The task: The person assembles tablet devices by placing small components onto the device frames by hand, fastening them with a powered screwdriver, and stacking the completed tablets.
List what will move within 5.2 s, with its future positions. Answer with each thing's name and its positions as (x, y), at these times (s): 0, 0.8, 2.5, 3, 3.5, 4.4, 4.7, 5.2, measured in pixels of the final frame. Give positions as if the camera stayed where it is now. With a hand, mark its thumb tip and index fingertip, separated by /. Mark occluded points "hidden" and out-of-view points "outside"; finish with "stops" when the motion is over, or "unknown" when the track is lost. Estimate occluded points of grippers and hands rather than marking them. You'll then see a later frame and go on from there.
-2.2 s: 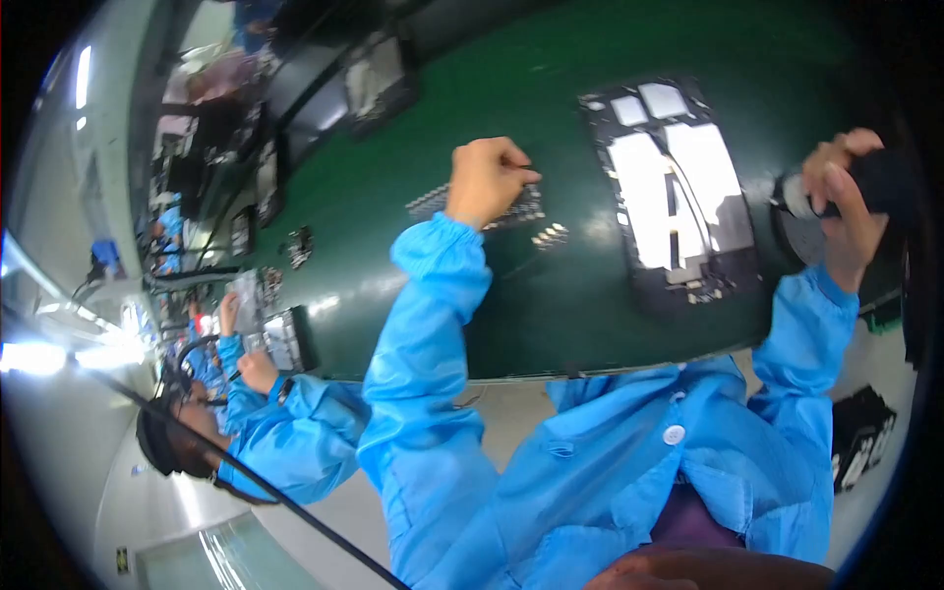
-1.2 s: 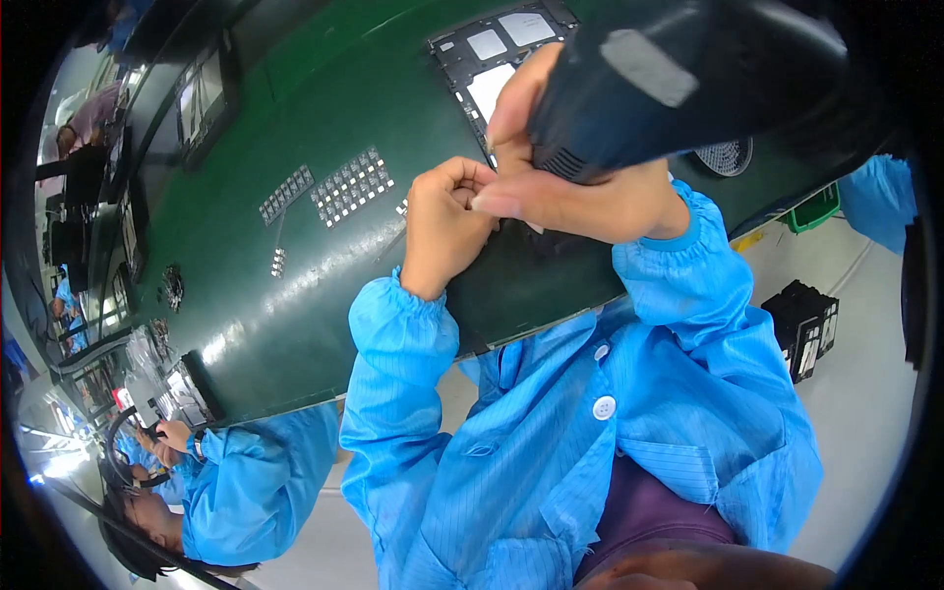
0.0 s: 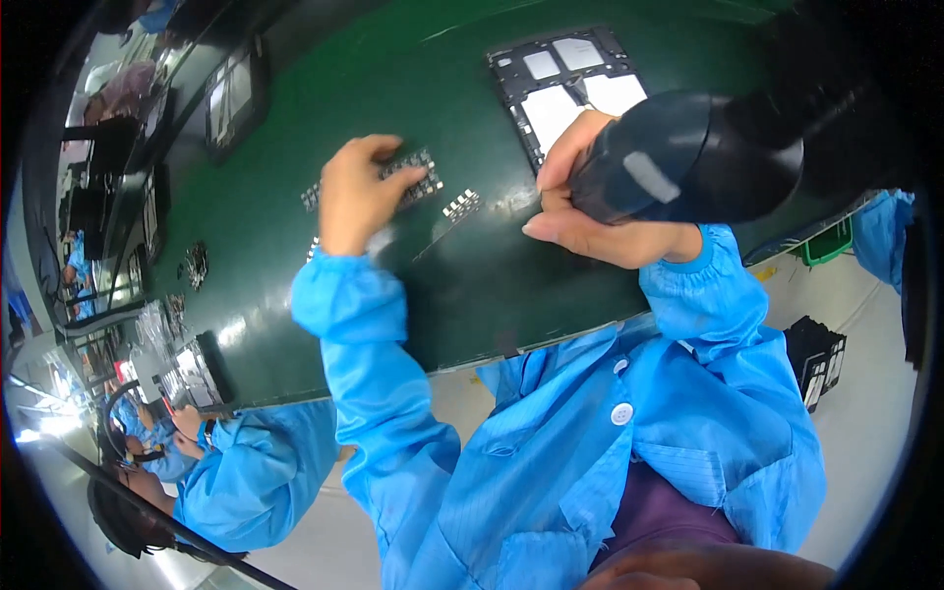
black electric screwdriver: (686, 159) (822, 131) (665, 68) (652, 75) (703, 78) (604, 119) (669, 197) (675, 168)
black tablet frame with silver panel: (568, 103) (568, 103) (568, 103) (568, 103) (580, 128) (270, 61) stops
left hand: (411, 171)/(391, 144) (373, 194)/(362, 177) (405, 159)/(403, 148) (413, 172)/(421, 154) (613, 281)/(627, 258) outside unknown
right hand: (538, 225)/(554, 176) (776, 136)/(795, 115) (556, 148)/(564, 100) (549, 160)/(559, 108) (578, 137)/(591, 81) (634, 253)/(602, 195) (708, 338)/(656, 278) (701, 313)/(654, 258)

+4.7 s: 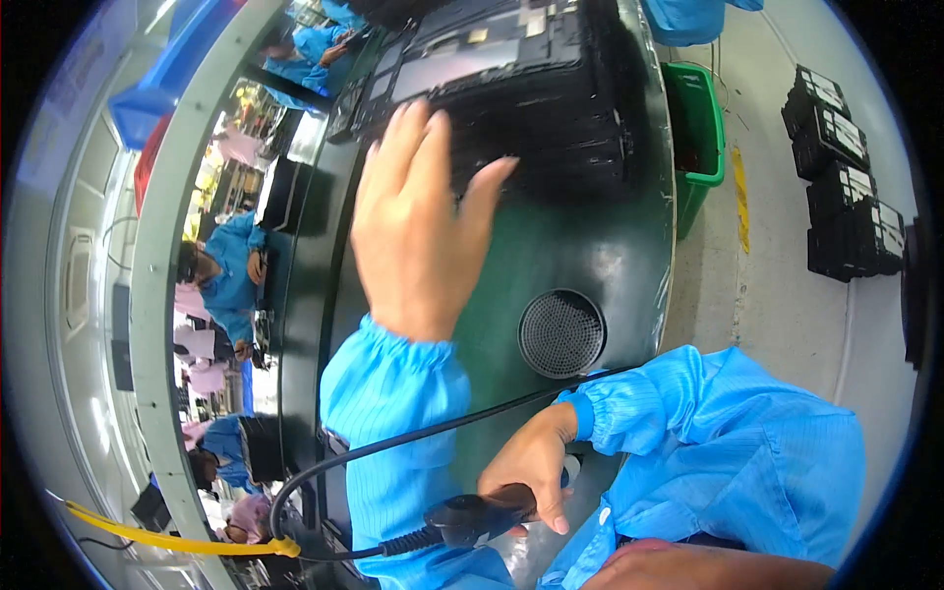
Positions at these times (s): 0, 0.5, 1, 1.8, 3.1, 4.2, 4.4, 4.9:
black electric screwdriver: (479, 516) (473, 500) (477, 439) (509, 304) (459, 408) (442, 471) (443, 472) (457, 476)
black tablet frame with silver panel: (472, 56) (487, 8) (321, 377) (502, 424) (492, 419) stops
left hand: (493, 166)/(435, 122) (443, 47)/(433, 9) (335, 413)/(312, 399) (557, 486)/(529, 471) (512, 470)/(510, 468) (508, 460)/(507, 457) (509, 459)/(506, 458) (509, 468)/(505, 464)
right hand: (566, 537)/(527, 528) (561, 523)/(517, 523) (541, 503)/(508, 482) (502, 367)/(485, 343) (460, 445)/(449, 396) (457, 522)/(441, 498) (458, 522)/(444, 497) (473, 512)/(452, 504)

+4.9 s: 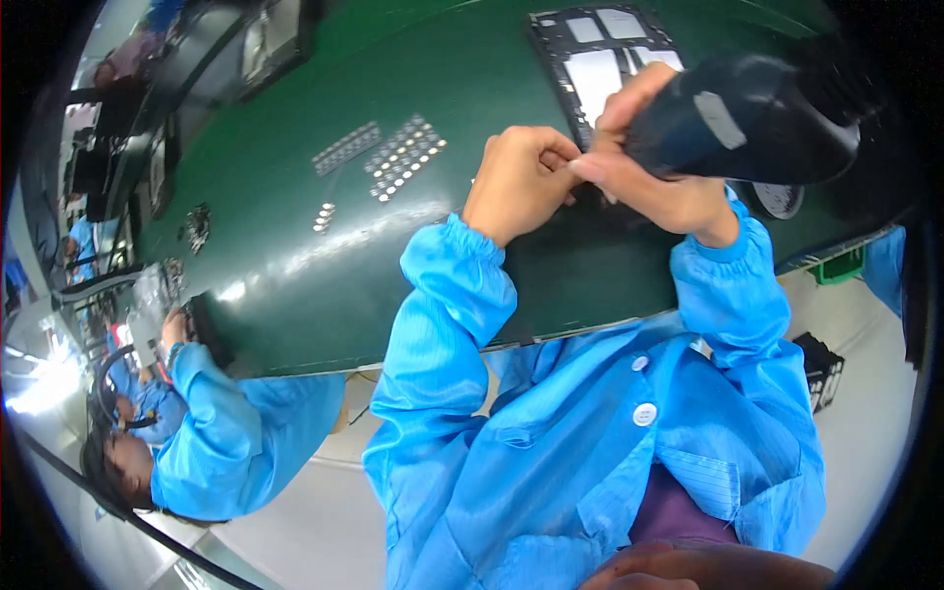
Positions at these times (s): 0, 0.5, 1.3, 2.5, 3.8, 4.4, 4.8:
black electric screwdriver: (730, 121) (848, 122) (842, 145) (858, 150) (760, 73) (693, 55) (682, 58)
left hand: (571, 168)/(564, 160) (399, 185)/(368, 164) (387, 177)/(373, 177) (571, 235)/(565, 217) (600, 173)/(593, 159) (450, 156)/(458, 134) (444, 158)/(454, 134)
right hand: (577, 164)/(604, 119) (784, 146)/(775, 36) (809, 127)/(819, 111) (805, 128)/(824, 117) (677, 116)/(726, 67) (597, 104)/(614, 55) (578, 122)/(600, 83)

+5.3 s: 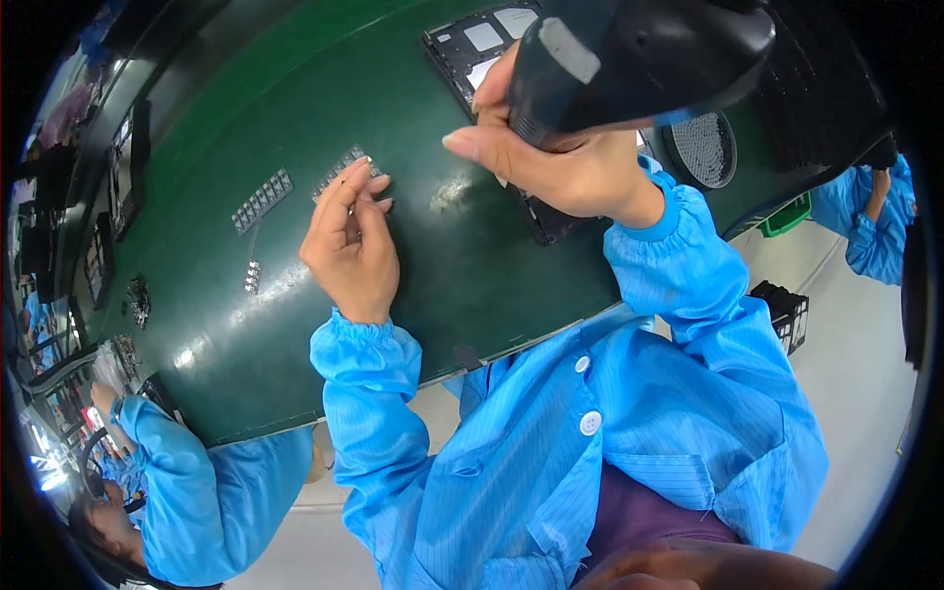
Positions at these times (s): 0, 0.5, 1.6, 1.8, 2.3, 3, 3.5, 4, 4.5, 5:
black electric screwdriver: (619, 66) (611, 74) (619, 58) (561, 116) (615, 184) (613, 143) (780, 77) (780, 97) (754, 93) (805, 113)
black tablet frame with silver panel: (516, 111) (516, 111) (323, 9) (218, 56) stops
black tablet frame with silver panel: hidden hidden hidden hidden hidden hidden outside (540, 143) (558, 135) (527, 125)
left hand: (363, 190)/(366, 162) (390, 189)/(395, 157) (372, 25)/(361, 15) outside unknown
right hand: (466, 142)/(479, 97) (470, 157)/(479, 121) (571, 120)/(579, 97) (574, 220)/(565, 174) (667, 328)/(602, 281) (659, 303)/(602, 253) (779, 172)/(746, 64) (733, 85)/(742, 71) (700, 78)/(708, 68) (768, 89)/(785, 68)

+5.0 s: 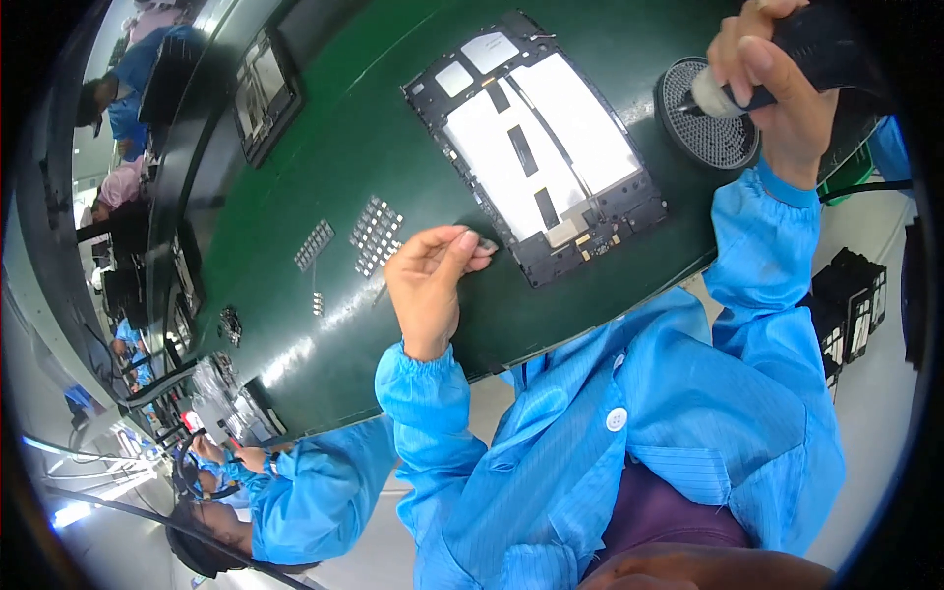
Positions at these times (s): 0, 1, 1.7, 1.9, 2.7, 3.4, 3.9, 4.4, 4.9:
black electric screwdriver: (804, 59) (533, 122) (541, 161) (573, 181) (815, 74) (780, 54) (583, 68) (531, 74) (594, 111)
left hand: (462, 233)/(460, 226) (501, 207)/(493, 203) (507, 207)/(496, 198) (379, 226)/(355, 214) (350, 244)/(337, 245) (514, 297)/(496, 272) (494, 254)/(495, 242) (484, 252)/(492, 236) (502, 275)/(509, 253)
right hand: (742, 40)/(764, 0) (432, 253)/(415, 190) (441, 270)/(434, 227) (459, 287)/(447, 251) (760, 101)/(795, 75) (727, 54)/(744, 27) (459, 190)/(453, 118) (438, 205)/(436, 152) (462, 225)/(452, 179)

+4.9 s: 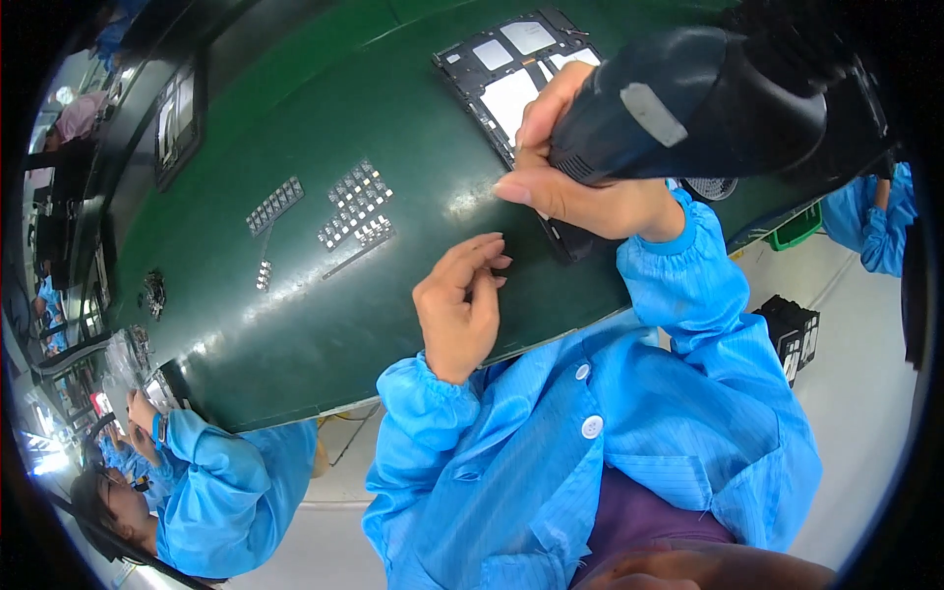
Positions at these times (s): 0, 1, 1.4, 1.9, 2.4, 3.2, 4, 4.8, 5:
black electric screwdriver: (671, 111) (678, 97) (584, 171) (635, 206) (627, 195) (668, 124) (774, 96) (810, 110) (798, 110)
black tablet frame with silver panel: (531, 111) outside (243, 56) stops
left hand: (485, 267)/(498, 245) (333, 52)/(324, 44) outside (849, 147)/(862, 132) (857, 148)/(852, 106) unknown
right hand: (503, 188)/(521, 133) (589, 145)/(587, 91) (632, 322)/(597, 264) (673, 347)/(628, 304) (670, 334)/(624, 292) (701, 294)/(636, 222) (732, 82)/(743, 68) (782, 101)/(795, 75) (743, 90)/(772, 62)

